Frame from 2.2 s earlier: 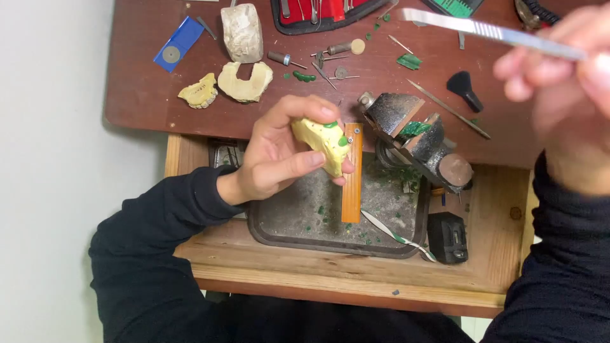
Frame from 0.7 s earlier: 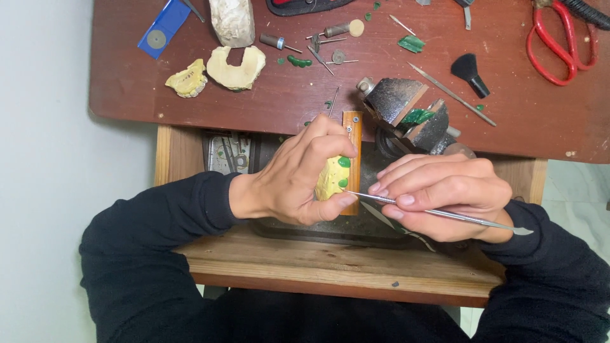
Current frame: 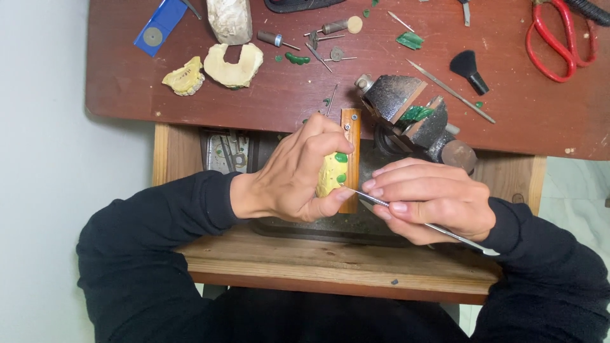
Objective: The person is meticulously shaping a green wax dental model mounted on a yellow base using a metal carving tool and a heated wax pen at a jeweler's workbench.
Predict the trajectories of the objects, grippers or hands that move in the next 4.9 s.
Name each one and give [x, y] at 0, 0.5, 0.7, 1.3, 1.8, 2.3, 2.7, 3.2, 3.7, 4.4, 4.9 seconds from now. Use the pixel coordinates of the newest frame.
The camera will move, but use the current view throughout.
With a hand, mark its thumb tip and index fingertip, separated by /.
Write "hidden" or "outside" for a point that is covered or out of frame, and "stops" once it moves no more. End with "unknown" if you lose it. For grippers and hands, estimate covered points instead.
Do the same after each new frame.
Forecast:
yellow dental model: [332, 174] [331, 176] [331, 175] [331, 175] [332, 172] [333, 163] [333, 163] [331, 179] [330, 184] [331, 192] [333, 195]
metal carving tool: [422, 222] [418, 224] [418, 224] [413, 222] [413, 224] [402, 223] [408, 223] [450, 203] [445, 202] [432, 187] [440, 191]
small green wax tooth piece: [341, 178] [341, 180] [341, 179] [339, 178] [340, 176] [344, 166] [344, 165] [339, 186] [338, 195] [337, 201] [341, 206]
left hand: [348, 191]/[346, 146] [347, 193]/[344, 148] [347, 192]/[345, 147] [346, 191]/[348, 150] [348, 191]/[349, 146] [349, 182]/[346, 137] [351, 183]/[345, 134] [350, 196]/[345, 158] [349, 196]/[352, 181] [349, 203]/[353, 195] [350, 209]/[357, 198]
right hand: [373, 207]/[391, 211] [373, 209]/[389, 213] [373, 210]/[388, 214] [371, 209]/[382, 215] [371, 209]/[381, 215] [366, 203]/[372, 215] [372, 204]/[375, 214] [396, 214]/[411, 202] [387, 208]/[403, 200] [383, 199]/[408, 192] [387, 212]/[414, 198]

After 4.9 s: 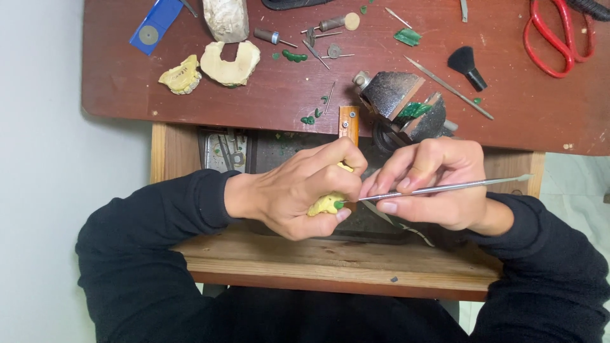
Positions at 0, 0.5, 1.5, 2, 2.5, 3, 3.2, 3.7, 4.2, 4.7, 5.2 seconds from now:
yellow dental model: [331, 193] [330, 196] [330, 191] [330, 194] [329, 193] [332, 196] [330, 188] [325, 165] stops
metal carving tool: [438, 189] [438, 183] [447, 193] [443, 188] [436, 184] [428, 193] [442, 184] [464, 273] [393, 234] [395, 221] [396, 219]
left hand: [349, 207]/[355, 196] [349, 209]/[352, 198] [346, 201]/[353, 192] [343, 202]/[353, 198] [345, 202]/[353, 198] [345, 210]/[356, 204] [351, 197]/[353, 188] [340, 173]/[346, 167] [345, 166]/[352, 160] [348, 176]/[348, 162] [321, 200]/[346, 159]
right hand: [385, 210]/[412, 196] [383, 205]/[410, 194] [386, 207]/[416, 198] [383, 206]/[420, 197] [380, 203]/[410, 194] [376, 213]/[405, 205] [388, 197]/[427, 191] [444, 309]/[410, 262] [368, 219]/[377, 226] [381, 204]/[388, 219] [370, 211]/[380, 214]

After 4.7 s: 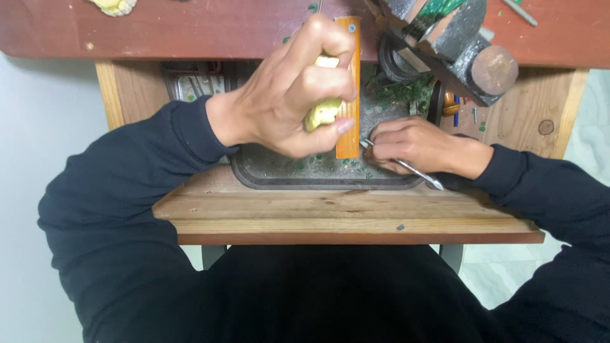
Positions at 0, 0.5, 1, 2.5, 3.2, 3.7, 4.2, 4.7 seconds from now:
yellow dental model: [324, 103] [317, 94] [332, 130] [332, 125] [328, 110] stops
metal carving tool: [402, 164] [405, 162] [406, 159] [373, 177] [410, 167] [395, 161] [372, 169] [392, 140]
left hand: [349, 111]/[347, 90] [312, 142]/[345, 78] [329, 142]/[364, 114] [333, 135]/[360, 111] [335, 122]/[358, 89] [337, 114]/[356, 85] stops
right hand: [386, 146]/[394, 163] [374, 154]/[385, 157] [381, 141]/[396, 155] [349, 163]/[359, 171] [361, 189]/[395, 169] [389, 146]/[389, 153] [353, 155]/[354, 153] [389, 133]/[391, 141]

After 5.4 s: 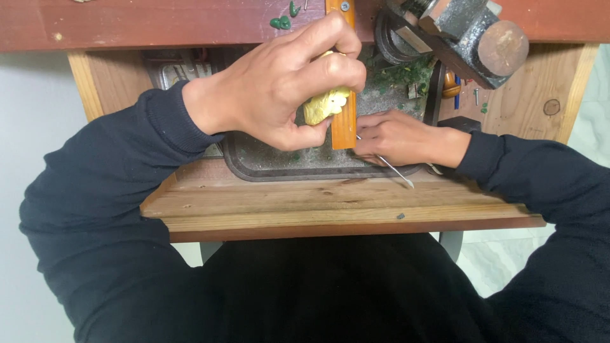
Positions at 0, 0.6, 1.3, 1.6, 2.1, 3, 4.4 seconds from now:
yellow dental model: [326, 103] [325, 93] [328, 92] [327, 91] [334, 121] [340, 128] [337, 139]
metal carving tool: [380, 158] [383, 176] [383, 163] [389, 172] [520, 155] [483, 117] [492, 119]
small green wax tooth piece: hidden hidden hidden hidden hidden [359, 131] [354, 142]
left hand: [340, 103]/[354, 84] [335, 101]/[348, 61] [339, 98]/[349, 61] [341, 100]/[346, 55] [371, 169]/[343, 91] [355, 137]/[335, 102] [371, 169]/[335, 112]
right hand: [365, 141]/[375, 150] [357, 156]/[367, 159] [368, 140]/[371, 151] [359, 162]/[365, 162] [411, 172]/[482, 192] [364, 153]/[452, 159] [378, 149]/[479, 143]

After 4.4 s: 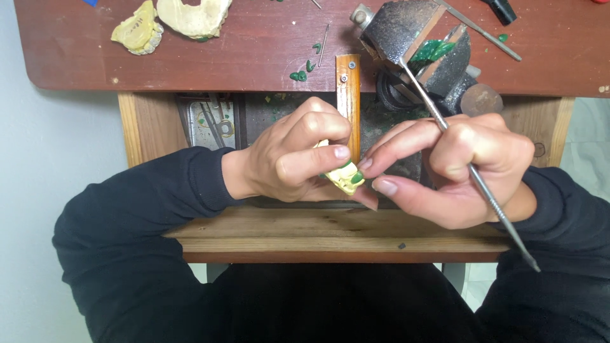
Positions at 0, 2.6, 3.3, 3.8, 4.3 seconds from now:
yellow dental model: [343, 174] [337, 152] [349, 163] [352, 180] [350, 163]
metal carving tool: [469, 164] outside stops
small green wax tooth piece: [357, 177] [371, 146] [375, 149] [378, 161] [373, 140]
left hand: [372, 201]/[343, 154] [350, 154]/[366, 126] [360, 175]/[377, 122] [360, 171]/[373, 145] [356, 166]/[364, 127]

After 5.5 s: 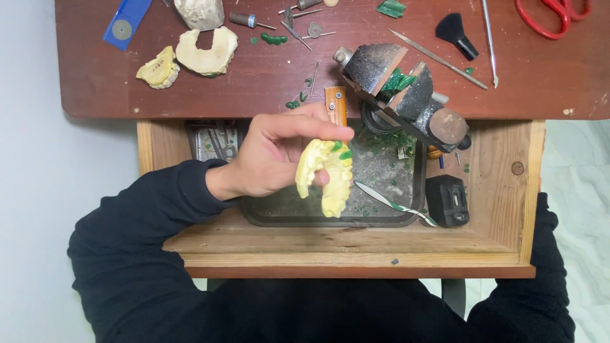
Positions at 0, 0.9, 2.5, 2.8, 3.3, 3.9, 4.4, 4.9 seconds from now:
yellow dental model: [327, 173] [337, 177] [320, 168] [332, 154] [332, 156] [332, 149] [336, 147] [338, 166]
green and blue heated wax pen: hidden hidden outside [532, 98] [522, 117] [520, 115] [519, 118] [488, 153]
small green wax tooth piece: [345, 155] [345, 169] [343, 155] [350, 137] [351, 138] [350, 131] [351, 128] [357, 150]
left hand: [328, 181]/[345, 132] [336, 168]/[338, 162] [324, 169]/[339, 127] [337, 154]/[345, 120] [335, 162]/[342, 121] [336, 152]/[339, 114] [338, 148]/[340, 114] [346, 169]/[347, 134]
right hand: [525, 168]/[536, 178] [519, 182]/[531, 191] outside [536, 102]/[534, 82] [524, 120]/[535, 102] [523, 115]/[543, 101] [522, 120]/[548, 106] [479, 171]/[497, 136]

